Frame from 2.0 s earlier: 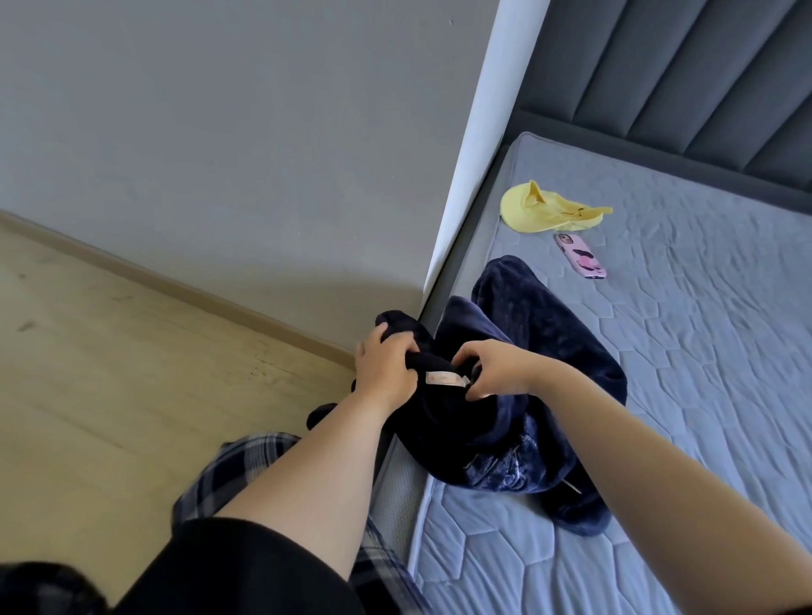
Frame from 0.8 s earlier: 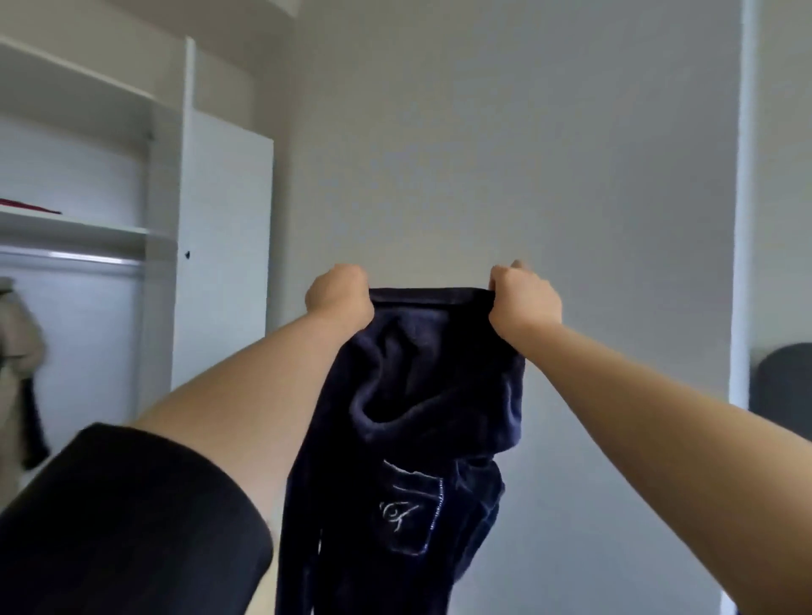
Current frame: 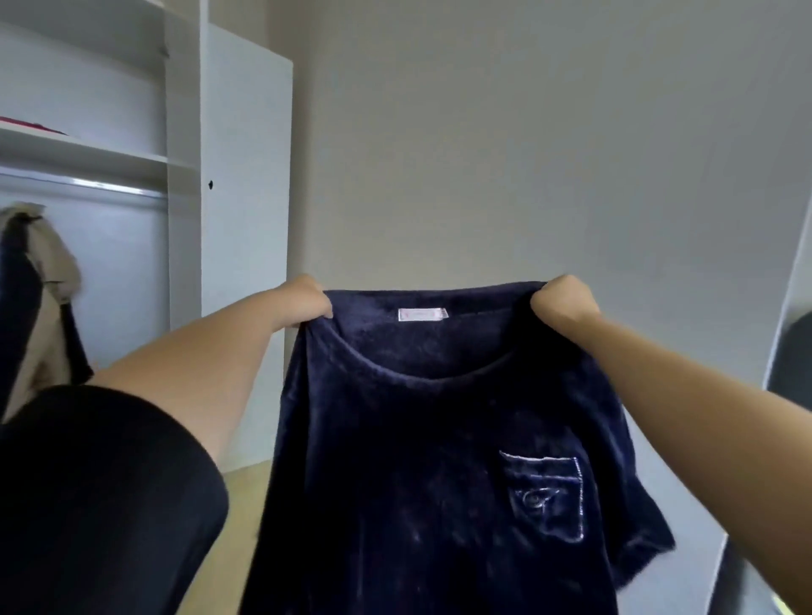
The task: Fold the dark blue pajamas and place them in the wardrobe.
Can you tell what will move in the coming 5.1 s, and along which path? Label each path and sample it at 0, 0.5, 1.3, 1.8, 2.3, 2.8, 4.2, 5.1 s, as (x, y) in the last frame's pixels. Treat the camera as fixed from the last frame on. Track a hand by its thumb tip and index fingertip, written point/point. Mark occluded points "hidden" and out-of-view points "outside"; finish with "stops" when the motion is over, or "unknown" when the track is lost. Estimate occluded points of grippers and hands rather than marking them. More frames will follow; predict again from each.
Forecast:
dark blue pajama top: (438, 482) (477, 530) (476, 564) (598, 492) outside outside outside outside
left hand: (325, 319)/(328, 319) (379, 350)/(369, 347) (383, 401)/(382, 392) (447, 241)/(451, 252) (758, 24)/(757, 48) (807, 525)/(791, 503) outside outside
right hand: (547, 306)/(538, 314) (553, 362)/(570, 366) (598, 402)/(613, 401) outside unknown

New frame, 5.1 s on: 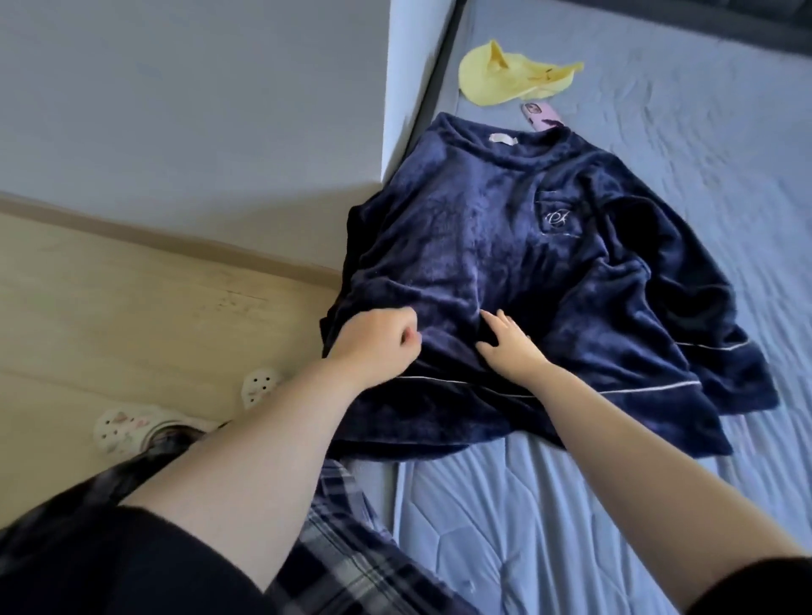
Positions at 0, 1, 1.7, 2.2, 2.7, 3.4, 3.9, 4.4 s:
dark blue pajama top: (507, 292) (542, 312) (530, 312) (531, 320) (520, 315) (509, 316) (517, 310) (518, 313)
left hand: (416, 334)/(404, 344) (485, 440)/(480, 454) (533, 410)/(534, 370) (536, 392)/(547, 371) (451, 302)/(446, 305) (422, 314)/(416, 288) (448, 383)/(470, 322) (428, 355)/(465, 320)
right hand: (478, 343)/(480, 313) (610, 448)/(589, 441) (700, 382)/(702, 377) (804, 269)/(808, 264) (538, 311)/(541, 318) (515, 318)/(501, 327) (527, 341)/(506, 340) (530, 356)/(547, 335)

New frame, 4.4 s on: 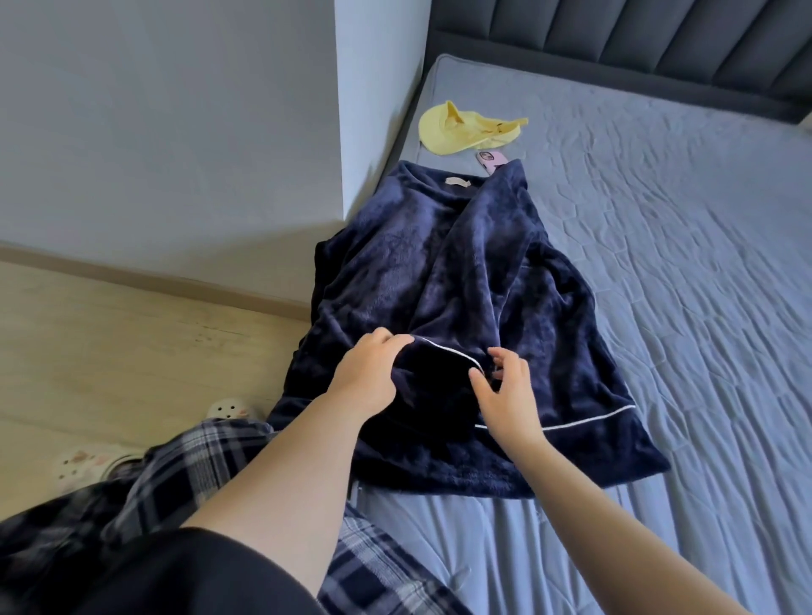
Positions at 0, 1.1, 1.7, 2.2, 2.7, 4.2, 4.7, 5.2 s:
left hand: (374, 372)/(409, 338) (405, 410)/(402, 344) (313, 318)/(312, 310) (327, 284)/(338, 298) (297, 267)/(302, 267) (377, 290)/(386, 294) (389, 310)/(385, 300) (429, 316)/(415, 304)
right hand: (470, 370)/(486, 350) (445, 373)/(450, 338) (400, 299)/(419, 277) (398, 305)/(414, 281) (398, 306)/(413, 282) (475, 263)/(451, 295) (506, 286)/(501, 287) (506, 311)/(504, 311)

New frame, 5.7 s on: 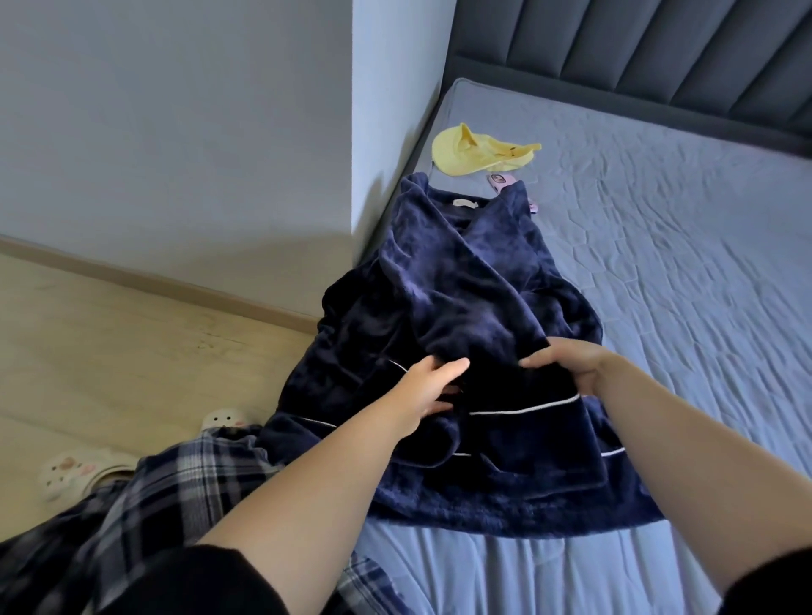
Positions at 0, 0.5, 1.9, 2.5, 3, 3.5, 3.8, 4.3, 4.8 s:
dark blue pajama top: (457, 361) (461, 359) (467, 352) (454, 355) (451, 339) (447, 347) (455, 327) (473, 357) (466, 358)
left hand: (467, 362)/(469, 362) (417, 370)/(394, 335) (348, 291)/(345, 292) (431, 294)/(424, 269) (451, 292)/(434, 269) (448, 294)/(434, 270) (413, 260)/(417, 253) (379, 293)/(378, 290) (424, 270)/(429, 236)
right hand: (517, 372)/(503, 365) (531, 350)/(552, 333) (426, 310)/(441, 283) (482, 303)/(491, 289) (461, 210)/(464, 196) (455, 212)/(458, 207) (459, 208)/(465, 199) (504, 308)/(481, 284) (472, 275)/(470, 271)

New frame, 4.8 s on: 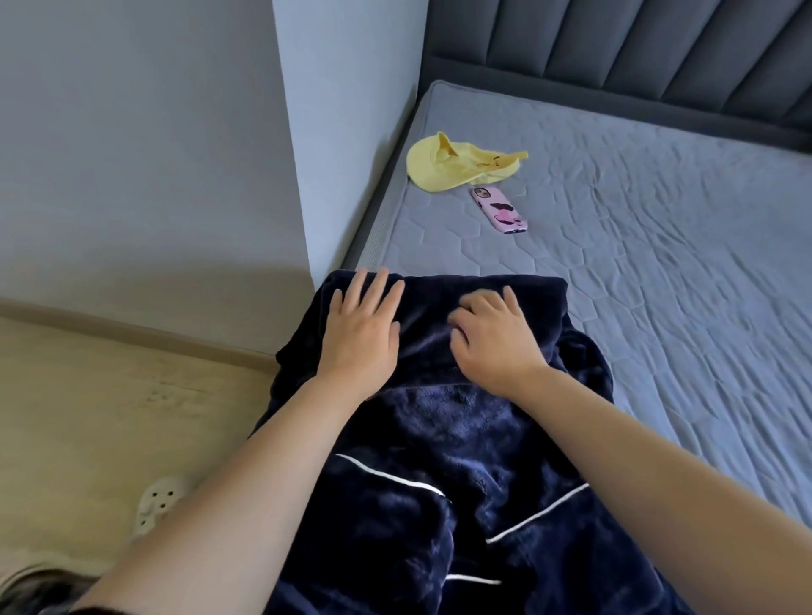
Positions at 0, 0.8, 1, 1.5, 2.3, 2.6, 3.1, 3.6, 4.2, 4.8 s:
dark blue pajama top: (450, 431) (442, 420) (441, 415) (448, 389) (463, 480) (463, 464) (455, 456) (460, 459) (461, 451) (456, 451)
left hand: (395, 322)/(399, 278) (390, 308)/(407, 258) (358, 330)/(381, 274) (338, 237)/(357, 221) (387, 471)/(355, 480) (419, 434)/(405, 378) (311, 397)/(297, 382) (335, 407)/(311, 373) (286, 398)/(265, 396) (301, 364)/(296, 363)
right hand: (453, 326)/(451, 317) (464, 319)/(452, 270) (479, 325)/(455, 288) (511, 238)/(503, 228) (501, 550)/(504, 519) (468, 387)/(467, 355) (411, 362)/(424, 325) (405, 402)/(423, 366) (404, 389)/(422, 357) (418, 388)/(432, 365)

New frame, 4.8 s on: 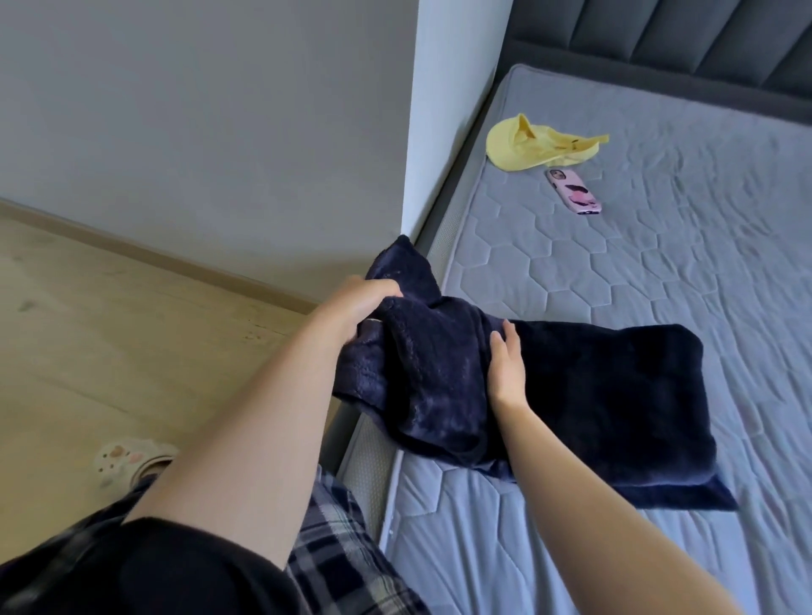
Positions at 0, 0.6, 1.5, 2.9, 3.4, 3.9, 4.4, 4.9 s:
dark blue pajama top: (527, 387) (463, 367) (541, 358) (536, 383) (474, 301) (21, 210) outside outside
left hand: (403, 298)/(395, 300) (377, 248)/(376, 252) (511, 304)/(511, 263) (535, 394)/(536, 340) (421, 300)/(424, 256) outside/(36, 269) outside outside
right hand: (495, 333)/(506, 318) (434, 302)/(409, 313) (591, 340)/(606, 349) (575, 367)/(563, 380) (505, 253)/(507, 273) (38, 160)/(107, 193) outside outside

